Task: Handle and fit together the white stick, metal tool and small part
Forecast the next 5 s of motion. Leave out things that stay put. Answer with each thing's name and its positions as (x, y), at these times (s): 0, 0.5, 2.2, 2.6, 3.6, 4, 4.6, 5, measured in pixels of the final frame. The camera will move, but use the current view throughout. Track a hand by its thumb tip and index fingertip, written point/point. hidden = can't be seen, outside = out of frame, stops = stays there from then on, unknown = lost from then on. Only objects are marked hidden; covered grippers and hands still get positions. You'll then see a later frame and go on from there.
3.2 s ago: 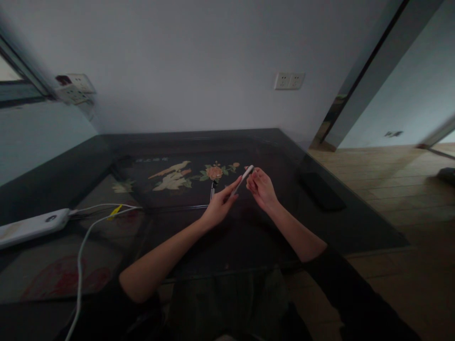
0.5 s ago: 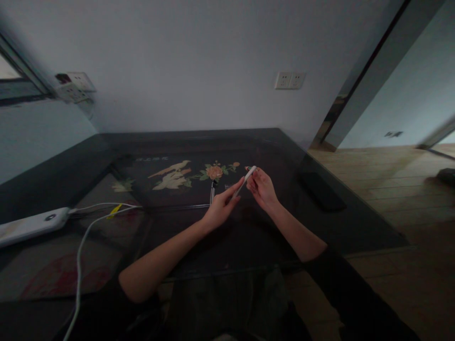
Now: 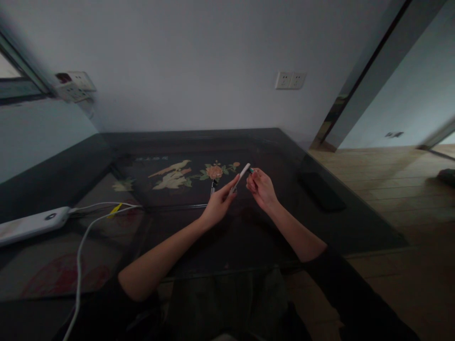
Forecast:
white nail file stick: (241, 175) (241, 175) (244, 178) (244, 177) (243, 176) (243, 177) (244, 177) (230, 174)
right hand: (253, 171)/(250, 175) (253, 171)/(250, 175) (253, 170)/(250, 174) (253, 170)/(249, 174) (253, 170)/(250, 173) (253, 170)/(249, 174) (253, 169)/(249, 173) (241, 176)/(239, 184)

